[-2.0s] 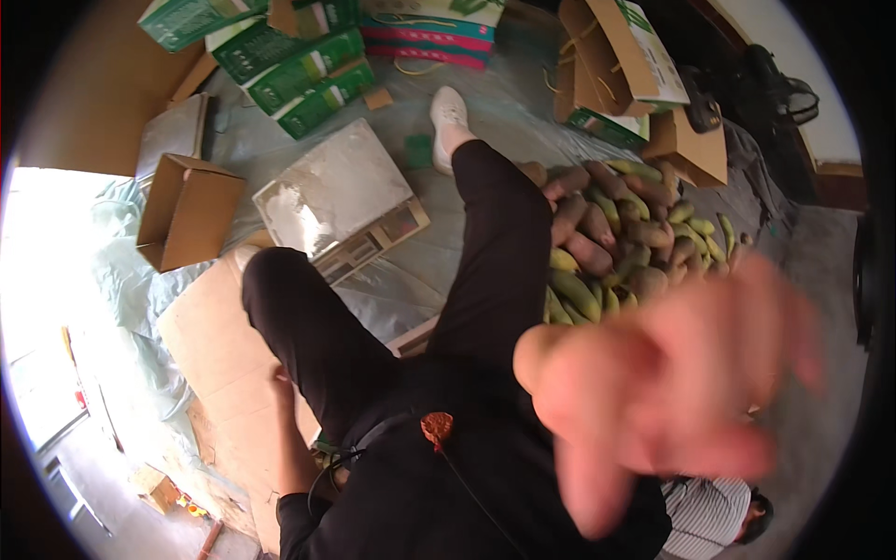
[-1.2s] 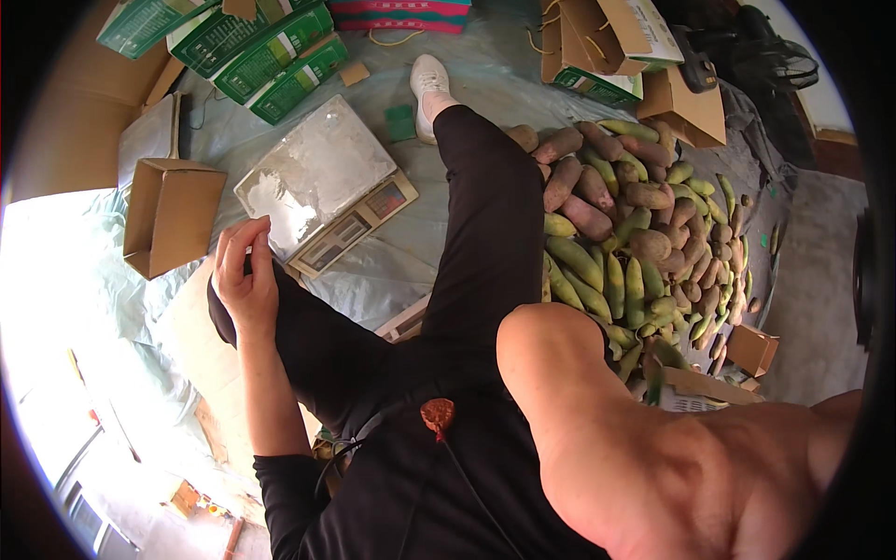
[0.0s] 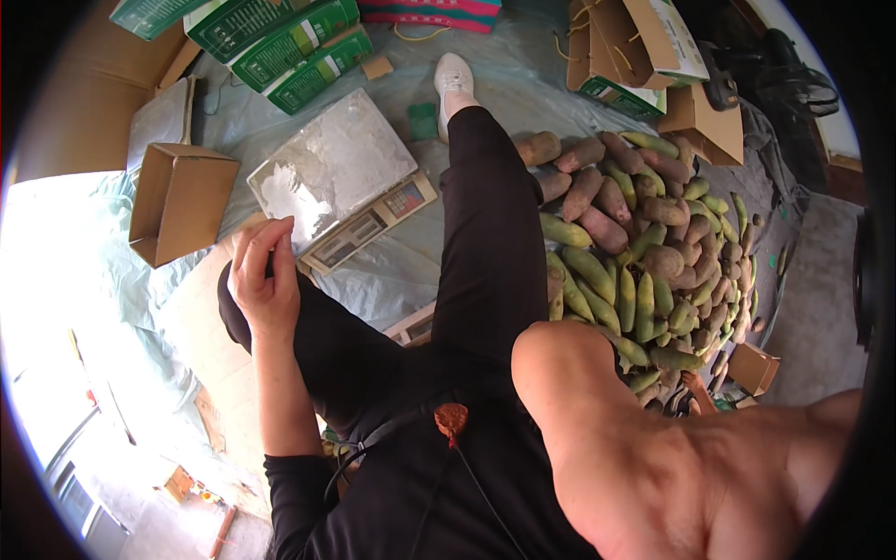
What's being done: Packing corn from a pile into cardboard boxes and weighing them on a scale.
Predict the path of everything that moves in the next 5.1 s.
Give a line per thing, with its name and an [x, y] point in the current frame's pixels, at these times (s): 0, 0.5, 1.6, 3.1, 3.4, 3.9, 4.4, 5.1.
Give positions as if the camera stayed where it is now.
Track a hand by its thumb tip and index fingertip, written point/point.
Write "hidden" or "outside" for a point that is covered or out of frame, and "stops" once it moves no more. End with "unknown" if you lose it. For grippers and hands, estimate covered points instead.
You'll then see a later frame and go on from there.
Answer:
cardboard box with yellow rope handles: [647, 39] [647, 39] [647, 39] [641, 28] [658, 52] [597, 25] [306, 128] [313, 169]
left hand: [285, 236]/[288, 223] [287, 238]/[291, 226] [292, 239]/[294, 227] [287, 224]/[294, 214] [284, 226]/[290, 215] [260, 254]/[264, 244] [205, 320]/[179, 304] [285, 269]/[273, 210]
right hand: [628, 468]/[730, 312] [531, 152]/[571, 99] [696, 496]/[733, 500] [649, 90]/[665, 88] [714, 142]/[722, 126] [769, 117]/[762, 94] [442, 15]/[413, 10] [595, 162]/[593, 146]

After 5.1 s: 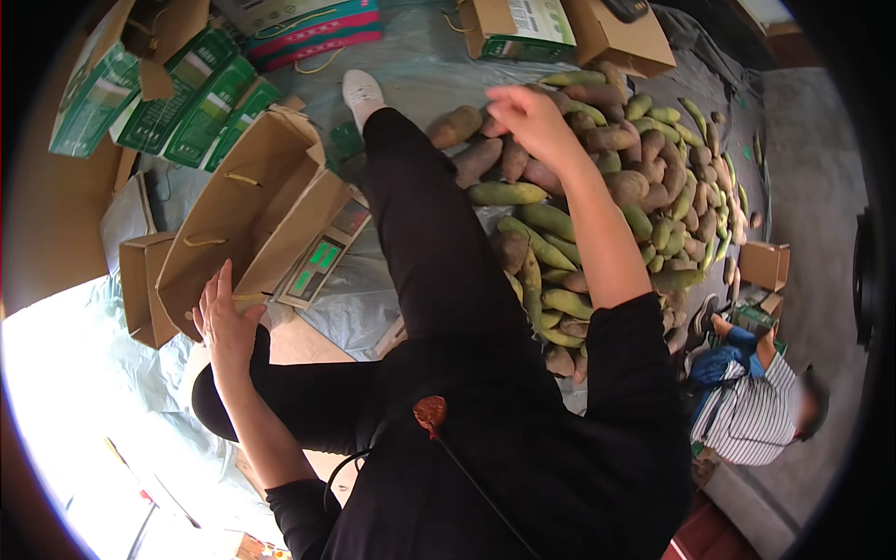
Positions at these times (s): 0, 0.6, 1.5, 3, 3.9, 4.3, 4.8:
brownish-purple radish: [510, 249] [510, 256] [516, 215] [249, 239] stops
green radish: hidden hidden hidden hidden [542, 252] [544, 254] [522, 134]
left hand: [253, 311]/[226, 263] [257, 284]/[247, 273] [268, 279]/[260, 272] [257, 273]/[248, 269] [261, 277]/[252, 270] [267, 277]/[258, 270] [268, 274]/[261, 271]
right hand: [492, 112]/[488, 99] [508, 250]/[522, 234] [511, 221]/[540, 196] [433, 138]/[440, 116] [552, 251]/[547, 238] [556, 253]/[554, 239] [539, 148]/[567, 113]

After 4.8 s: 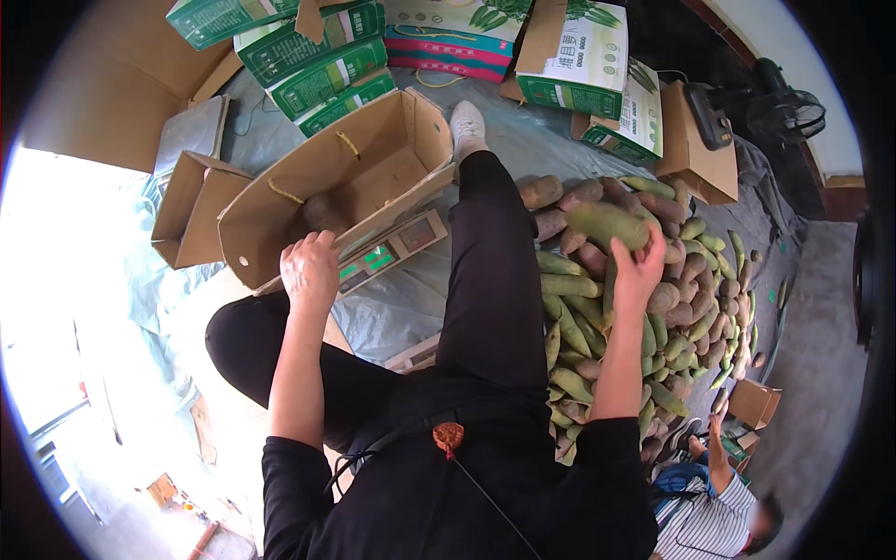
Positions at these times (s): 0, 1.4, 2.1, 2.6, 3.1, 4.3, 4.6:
green radish: [606, 225] hidden [382, 185] stops
right hand: [615, 242]/[645, 221] [590, 336]/[604, 337] [581, 332]/[581, 335] [592, 332]/[592, 333] [593, 330]/[591, 337] [446, 142]/[452, 130] [563, 231]/[565, 228]

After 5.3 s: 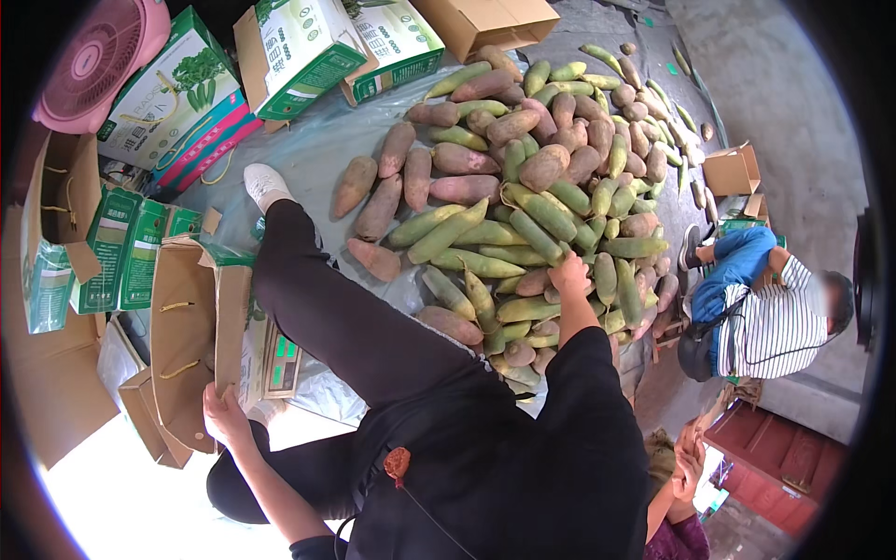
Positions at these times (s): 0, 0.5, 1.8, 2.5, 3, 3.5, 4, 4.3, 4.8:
cardboard box with yellow rope handles: [200, 343] [200, 341] [198, 339] [199, 345] [200, 343] [201, 333] [196, 341] [198, 341] [193, 316]
green radish: [536, 237] [529, 232] hidden hidden hidden hidden [242, 319] stops
green radish: hidden hidden [524, 233] [542, 219] [546, 222] [507, 206] [435, 180] [189, 269] [198, 293]
right hand: [554, 269]/[569, 252] [544, 272]/[559, 256] [233, 290]/[216, 261] [494, 222]/[497, 215] [490, 203]/[489, 200] [515, 208]/[511, 203] [495, 182]/[485, 174] [175, 246]/[159, 249] [151, 383]/[157, 372]

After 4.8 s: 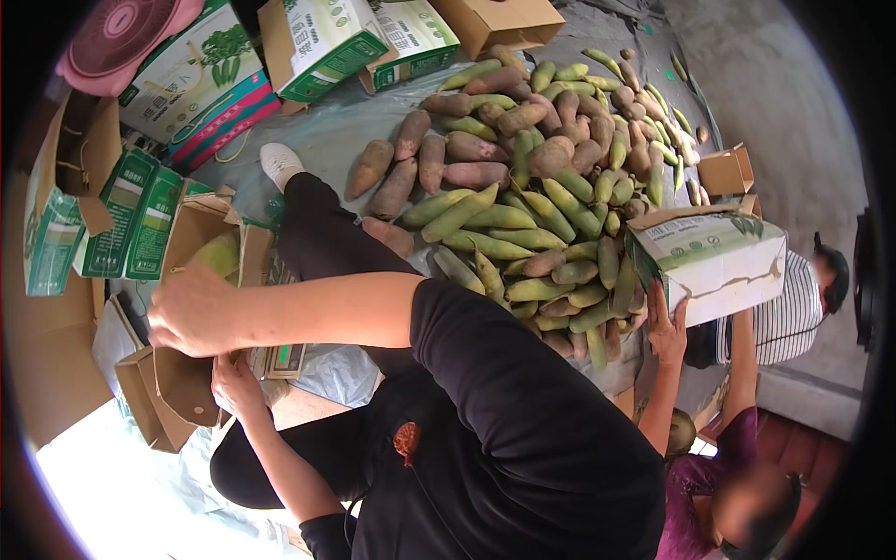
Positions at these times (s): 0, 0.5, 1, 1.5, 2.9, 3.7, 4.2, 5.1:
cardboard box with yellow rope handles: [203, 287] [209, 309] [206, 308] [207, 314] [204, 316] [206, 321] [216, 303] [217, 317]
green radish: [214, 258] [230, 279] stops
long green radish: [459, 214] [459, 214] [459, 214] [459, 214] [444, 187] [221, 337] stops
left hand: [239, 358]/[227, 348] [237, 360]/[227, 356] [237, 362]/[227, 358] [237, 365]/[230, 361] [249, 364]/[233, 363] [246, 366]/[237, 368] [236, 369]/[226, 370] [232, 369]/[229, 372]
right hand: [161, 338]/[168, 327] [312, 218]/[308, 214] [417, 241]/[414, 242] [466, 218]/[468, 218] [453, 170]/[461, 152] [194, 292]/[188, 250] [416, 210]/[416, 205] [514, 199]/[520, 187]

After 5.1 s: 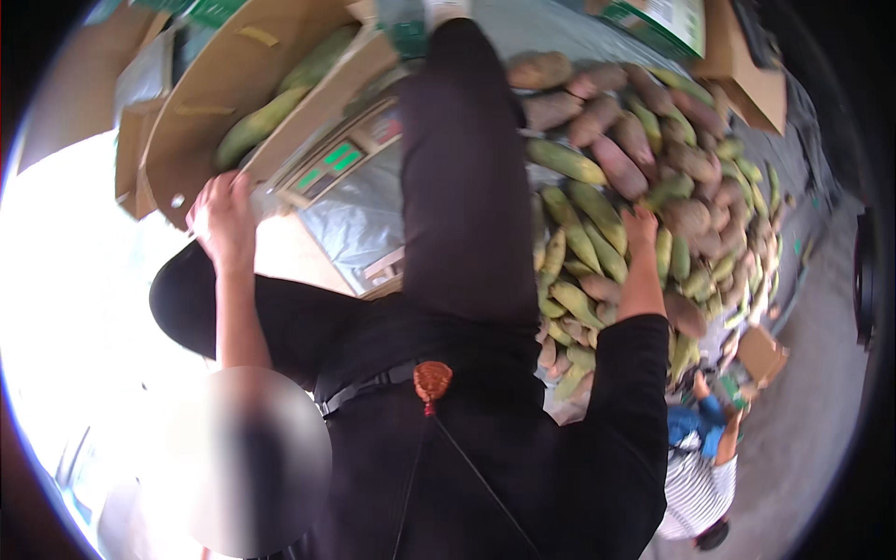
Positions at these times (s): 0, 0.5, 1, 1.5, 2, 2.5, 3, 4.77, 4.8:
cardboard box with yellow rope handles: [266, 105] [261, 103] [260, 102] [250, 100] [260, 88] [247, 99] [238, 121] [263, 97] [266, 94]
green radish: [664, 256] [664, 256] [661, 256] [660, 254] [677, 170] outside [315, 50] stops
left hand: [245, 175]/[239, 173] [253, 177]/[244, 180] [255, 174]/[245, 179] [264, 171]/[253, 177] [259, 168]/[250, 171] [258, 173]/[252, 175] [257, 169]/[251, 171] [236, 173]/[231, 162] [238, 172]/[232, 162]
right hand: [626, 213]/[637, 208] [628, 213]/[636, 204] [643, 219]/[648, 216] [670, 280]/[672, 280] [758, 226]/[766, 232] unknown

